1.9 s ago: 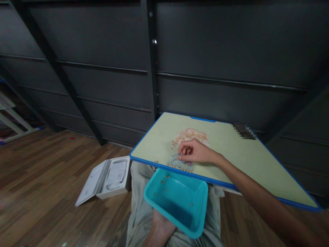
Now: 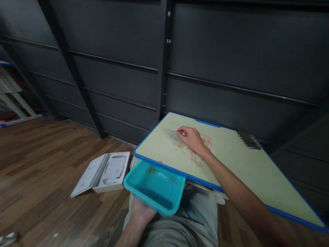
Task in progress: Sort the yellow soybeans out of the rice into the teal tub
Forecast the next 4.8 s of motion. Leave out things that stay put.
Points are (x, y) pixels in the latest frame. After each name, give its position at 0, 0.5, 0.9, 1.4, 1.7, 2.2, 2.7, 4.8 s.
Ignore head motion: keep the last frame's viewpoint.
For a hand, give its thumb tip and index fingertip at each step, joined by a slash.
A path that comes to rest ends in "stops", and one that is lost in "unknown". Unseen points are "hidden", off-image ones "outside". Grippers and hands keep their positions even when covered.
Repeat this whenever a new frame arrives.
teal plastic tub: (155, 186) (154, 186) (154, 185) (152, 184) (152, 184) (152, 184) (152, 184) (149, 182)
clear plastic protractor: (176, 137) (176, 136) (178, 135) (175, 137) (174, 138) (174, 138) (172, 141) (160, 150)
left hand: (147, 181)/(155, 173) (147, 180)/(156, 172) (146, 180)/(155, 172) (144, 179)/(152, 172) (143, 179)/(152, 172) (142, 179)/(152, 172) (142, 178)/(154, 172) (138, 174)/(152, 165)
right hand: (178, 133)/(177, 132) (178, 133)/(177, 131) (179, 132)/(178, 131) (177, 134)/(175, 133) (176, 135)/(175, 134) (176, 135)/(174, 134) (172, 138)/(172, 137) (165, 148)/(162, 147)

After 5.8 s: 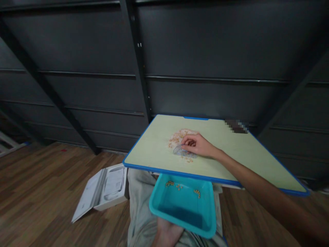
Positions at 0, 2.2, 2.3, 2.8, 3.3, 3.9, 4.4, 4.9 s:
clear plastic protractor: (184, 151) (181, 163) (181, 163) (180, 166) (181, 158) (185, 146) (184, 139) (186, 135)
left hand: (169, 195)/(176, 185) (171, 188)/(181, 181) (171, 189)/(181, 181) (170, 187)/(179, 181) (169, 188)/(180, 185) stops
right hand: (182, 148)/(182, 148) (180, 160)/(176, 157) (179, 161)/(176, 158) (179, 165)/(175, 161) (179, 156)/(176, 153) (184, 143)/(180, 141) (186, 137)/(182, 135) (189, 133)/(185, 131)

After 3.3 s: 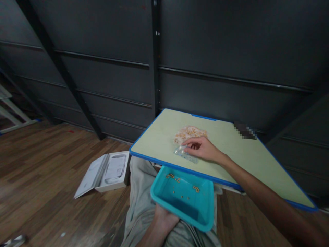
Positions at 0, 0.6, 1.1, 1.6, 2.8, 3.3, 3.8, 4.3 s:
clear plastic protractor: (186, 154) (192, 143) (192, 136) (194, 132) (190, 136) (189, 140) (187, 142) (188, 143)
right hand: (185, 151)/(182, 148) (191, 140)/(187, 137) (194, 134)/(189, 131) (197, 130)/(193, 127) (194, 134)/(188, 131) (191, 137)/(186, 135) (190, 139)/(184, 136) (189, 140)/(184, 138)

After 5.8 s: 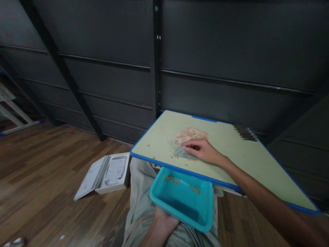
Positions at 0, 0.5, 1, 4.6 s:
clear plastic protractor: (185, 153) (184, 162) (183, 157) (205, 132)
right hand: (185, 150)/(180, 147) (183, 161)/(180, 157) (183, 156)/(180, 153) (207, 127)/(202, 125)

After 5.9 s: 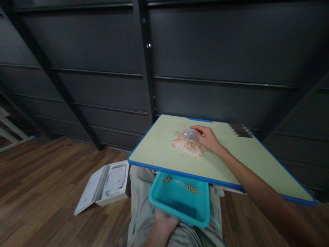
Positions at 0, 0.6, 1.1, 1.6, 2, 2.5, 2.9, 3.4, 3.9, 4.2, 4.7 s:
clear plastic protractor: (191, 135) (193, 133) (189, 136) (188, 137) (186, 139) (187, 137) (188, 136) (186, 138) (186, 137) (184, 139) (184, 142)
right hand: (195, 131)/(189, 129) (196, 130)/(191, 128) (192, 133)/(187, 131) (192, 134)/(186, 132) (191, 136)/(184, 134) (191, 135)/(185, 132) (191, 134)/(186, 130) (191, 135)/(185, 132) (190, 136)/(183, 134) (189, 137)/(182, 134) (188, 139)/(181, 137)

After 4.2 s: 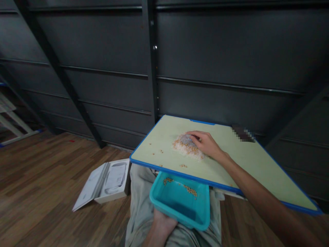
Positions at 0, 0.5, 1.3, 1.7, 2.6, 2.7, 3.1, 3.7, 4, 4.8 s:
clear plastic protractor: (187, 140) (187, 143) (183, 148) (184, 151) (182, 157) (182, 159) (180, 166) (182, 152) (185, 147) (186, 141)
right hand: (192, 138)/(185, 135) (190, 140)/(183, 138) (186, 145)/(182, 144) (186, 147)/(181, 146) (183, 154)/(179, 152) (183, 155)/(179, 153) (181, 163)/(177, 159) (184, 150)/(180, 147) (187, 144)/(183, 141) (190, 139)/(185, 136)

